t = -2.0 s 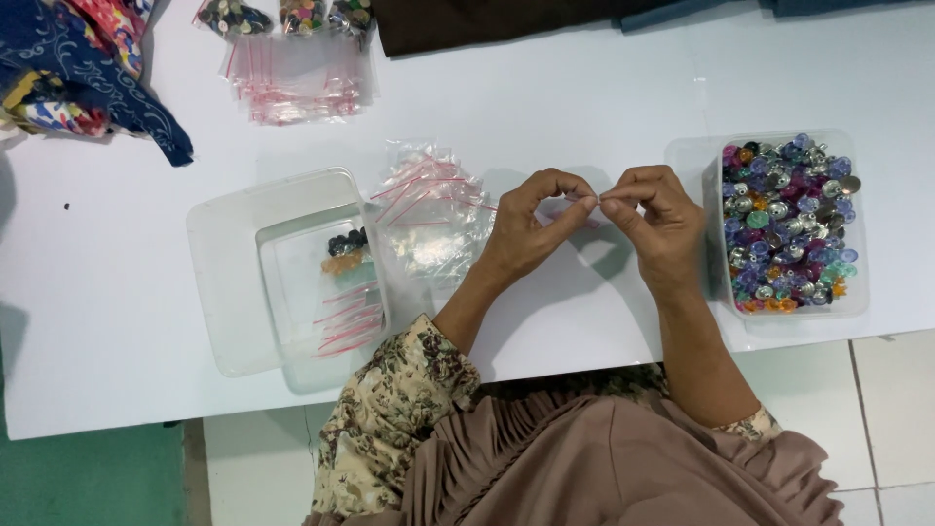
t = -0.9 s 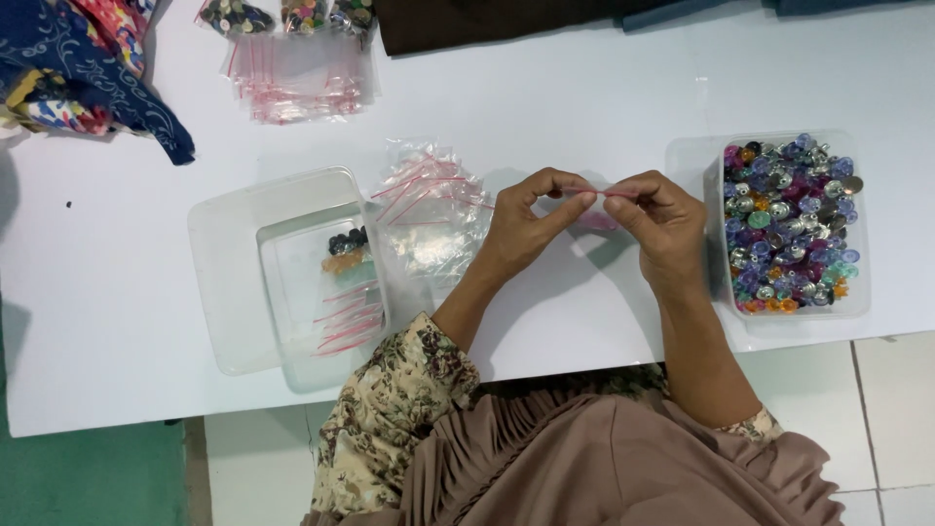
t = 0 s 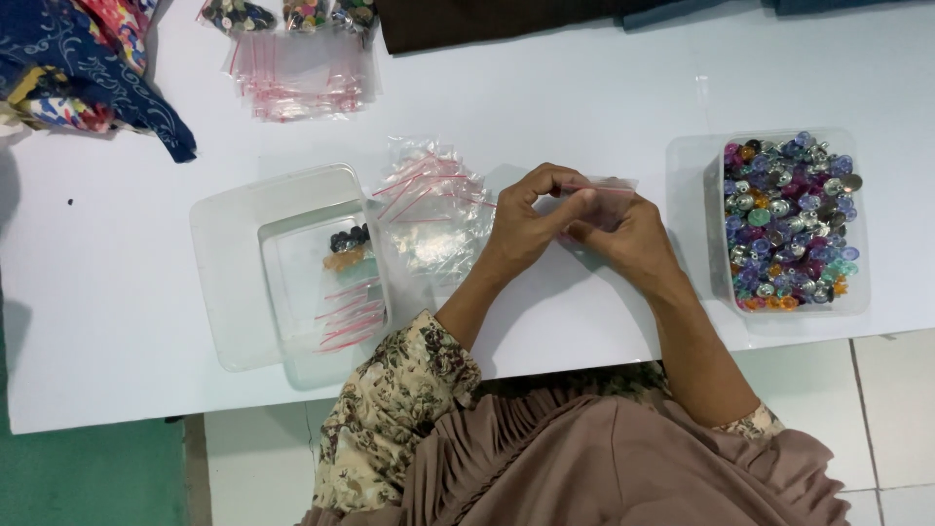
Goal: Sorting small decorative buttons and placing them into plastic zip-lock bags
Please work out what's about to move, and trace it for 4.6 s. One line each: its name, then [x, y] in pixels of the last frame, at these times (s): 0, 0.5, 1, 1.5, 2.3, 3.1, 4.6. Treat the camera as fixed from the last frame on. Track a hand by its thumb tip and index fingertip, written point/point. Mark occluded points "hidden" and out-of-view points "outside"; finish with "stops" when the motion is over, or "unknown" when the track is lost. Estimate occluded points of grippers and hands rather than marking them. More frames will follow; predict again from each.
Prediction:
zip-lock bag of pink buttons: [596, 209] [585, 206] [586, 198] [577, 197] [589, 185] [595, 196] [609, 186]
left hand: [592, 195]/[590, 185] [583, 185]/[581, 176] [581, 183]/[579, 175] [574, 177]/[574, 166] [586, 185]/[585, 178] [592, 191]/[591, 183] [582, 199]/[579, 192]
right hand: [558, 228]/[561, 223] [565, 219]/[574, 221] [580, 207]/[590, 224] [571, 213]/[580, 223] [608, 186]/[606, 178] [586, 204]/[596, 196] [592, 196]/[598, 194]

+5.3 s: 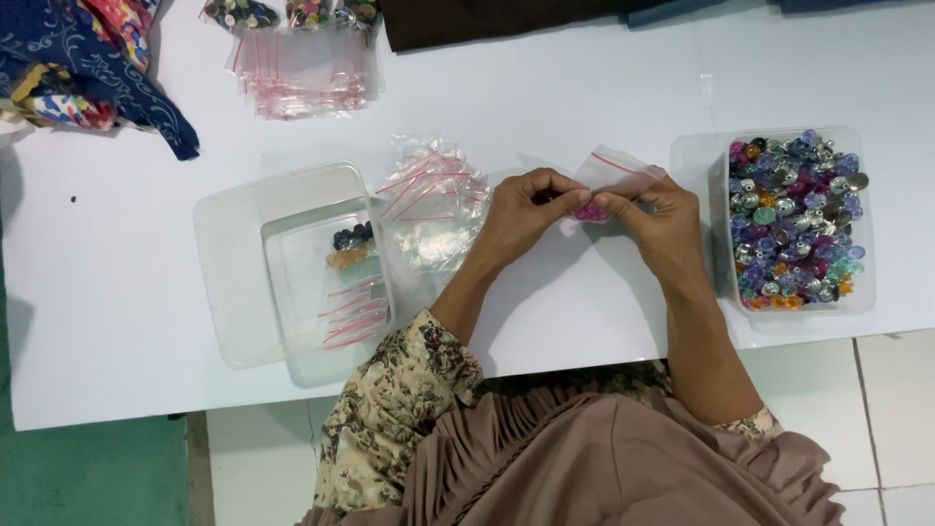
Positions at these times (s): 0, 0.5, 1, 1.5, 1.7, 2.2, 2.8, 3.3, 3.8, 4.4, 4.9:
zip-lock bag of pink buttons: [609, 186] [606, 185] [605, 192] [616, 193] [612, 188] [614, 190] [609, 194] [602, 199] [608, 202] [605, 199] [594, 202]
left hand: [586, 195]/[584, 189] [587, 195]/[585, 185] [591, 198]/[591, 187] [601, 201]/[600, 195] [600, 202]/[599, 196] [601, 210]/[600, 195] [600, 199]/[594, 187] [597, 195]/[594, 189] [593, 192]/[592, 189] [598, 198]/[596, 188] [598, 202]/[597, 188]
right hand: [592, 199]/[600, 197] [586, 204]/[599, 216] [592, 195]/[604, 202] [606, 188]/[613, 184] [622, 179]/[626, 176] [627, 178]/[635, 174] [624, 185]/[628, 179] [608, 194]/[607, 186] [624, 185]/[624, 183] [607, 194]/[611, 187] [587, 209]/[594, 196]

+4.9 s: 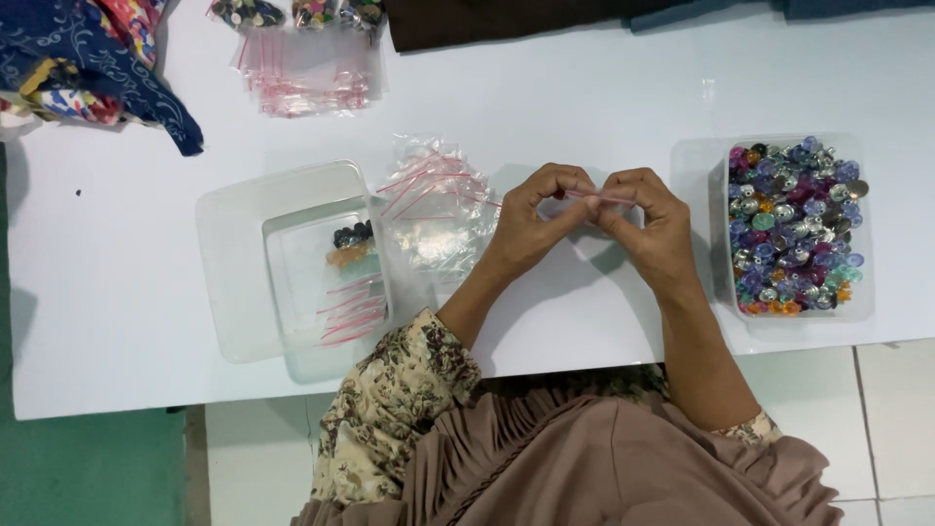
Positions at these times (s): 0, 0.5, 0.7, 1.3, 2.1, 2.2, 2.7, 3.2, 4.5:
zip-lock bag of pink buttons: [593, 205] [584, 207] [545, 212] [377, 233] [302, 207] [297, 208] [284, 235] [341, 266] [335, 258]
zip-lock bag of black buttons: [354, 247] [354, 247] [354, 247] [342, 250] [353, 254] [353, 256] [342, 272] [339, 283] [346, 274]
left hand: [597, 204]/[596, 190] [566, 211]/[562, 193] [521, 232]/[522, 218] [282, 298]/[310, 259] [310, 271]/[320, 267] [308, 274]/[318, 269] [306, 295]/[317, 287] [309, 320]/[308, 291] [296, 300]/[338, 261]
right hand: [586, 211]/[593, 199] [555, 240]/[558, 231] [553, 223]/[550, 211] [382, 235]/[381, 232] [278, 201]/[271, 197] [278, 203]/[267, 201] [268, 231]/[256, 229] [344, 265]/[344, 264] [325, 313]/[319, 288]

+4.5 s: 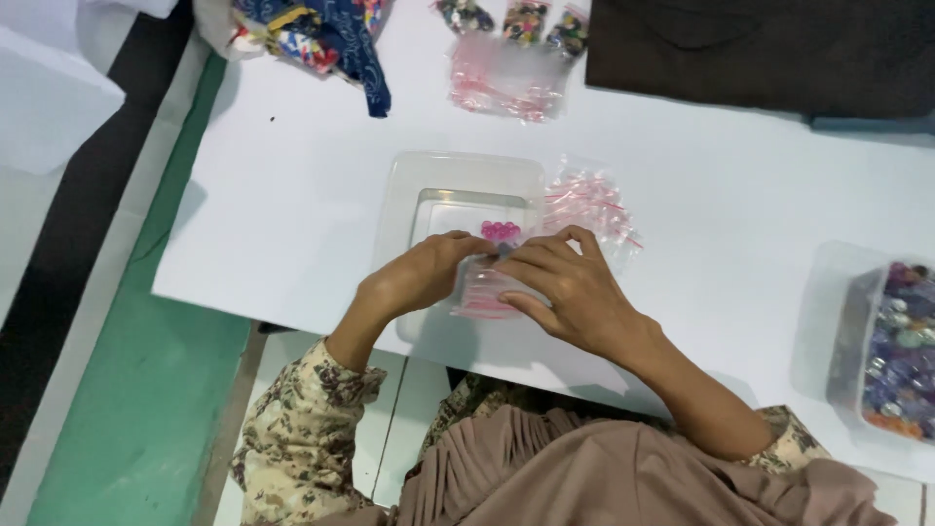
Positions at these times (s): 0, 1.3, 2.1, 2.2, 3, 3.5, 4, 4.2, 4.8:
translucent purple button: hidden hidden [909, 369] [893, 359] [703, 284] stops
translucent purple button: hidden hidden [929, 379] [908, 367] [712, 286] [716, 289] stops
left hand: [447, 273]/[494, 251] [902, 370]/[922, 356] [929, 379]/outside [908, 370]/[914, 350] [712, 290]/[711, 280] [833, 327]/[845, 322] [909, 373]/[919, 361] [904, 373]/[912, 360] [758, 323]/[756, 307]
right hand: [500, 292]/[498, 269] outside outside [934, 386]/outside [730, 297]/[733, 285] [848, 356]/[853, 344] outside outside [805, 350]/[813, 345]

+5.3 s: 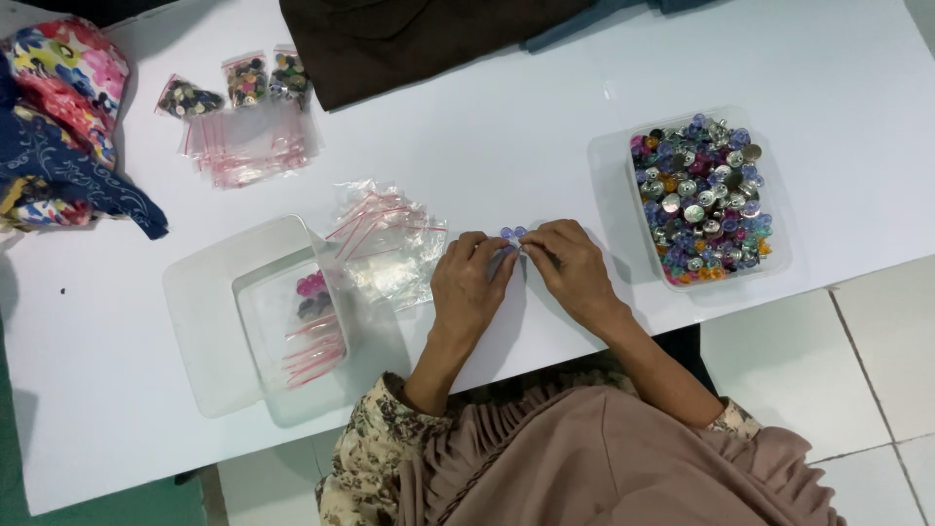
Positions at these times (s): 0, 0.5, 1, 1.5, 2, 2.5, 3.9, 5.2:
translucent purple button: hidden hidden hidden hidden [590, 217] [505, 214] stops
translucent purple button: hidden hidden hidden hidden [601, 216] [516, 213] stops
left hand: [512, 253]/[503, 244] [530, 246]/[528, 239] [677, 252]/[673, 237] [672, 248]/[674, 234] [589, 228]/[581, 212] [500, 217]/[495, 211] [668, 250]/[673, 239] [513, 266]/[501, 264]
right hand: [528, 243]/[522, 237] [551, 250]/[543, 240] [708, 249]/[710, 230] [699, 248]/[702, 232] [609, 219]/[603, 203] [519, 217]/[513, 203] [706, 262]/[705, 247] [532, 265]/[531, 255]

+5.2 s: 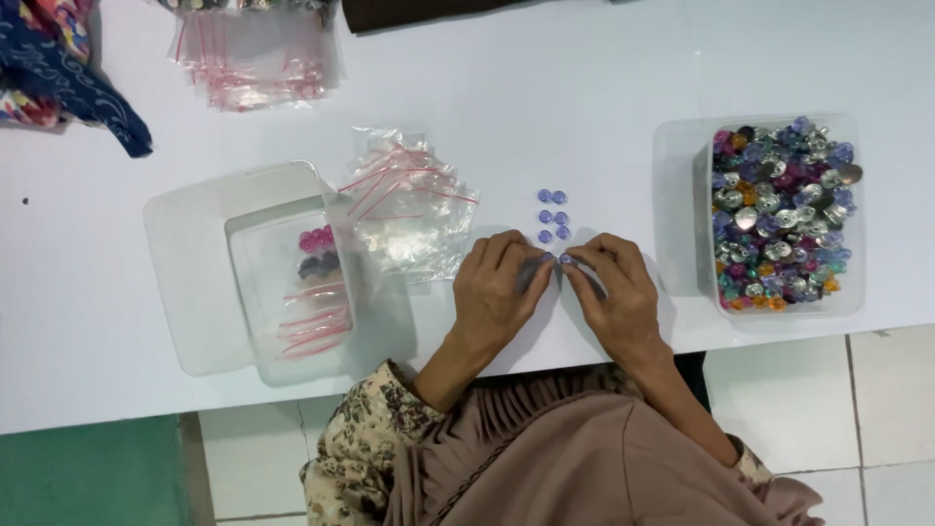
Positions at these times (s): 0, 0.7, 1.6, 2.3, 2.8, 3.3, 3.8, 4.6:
translucent purple button: hidden hidden hidden hidden hidden [563, 170] [543, 181] [548, 191]
translucent purple button: hidden hidden hidden hidden hidden [588, 195] [557, 184] [560, 189]
left hand: [551, 258]/[538, 254] [556, 255]/[538, 255] [769, 226]/[763, 213] [784, 211]/[783, 197] [791, 221]/[787, 203] [564, 174]/[550, 169] [540, 180]/[534, 171] [415, 330]/[423, 315]
right hand: [571, 260]/[573, 249] [576, 248]/[573, 233] [847, 207]/[848, 191] [826, 238]/[838, 222] [833, 248]/[846, 234] [588, 200]/[589, 185] [567, 181]/[563, 167] [414, 255]/[425, 222]

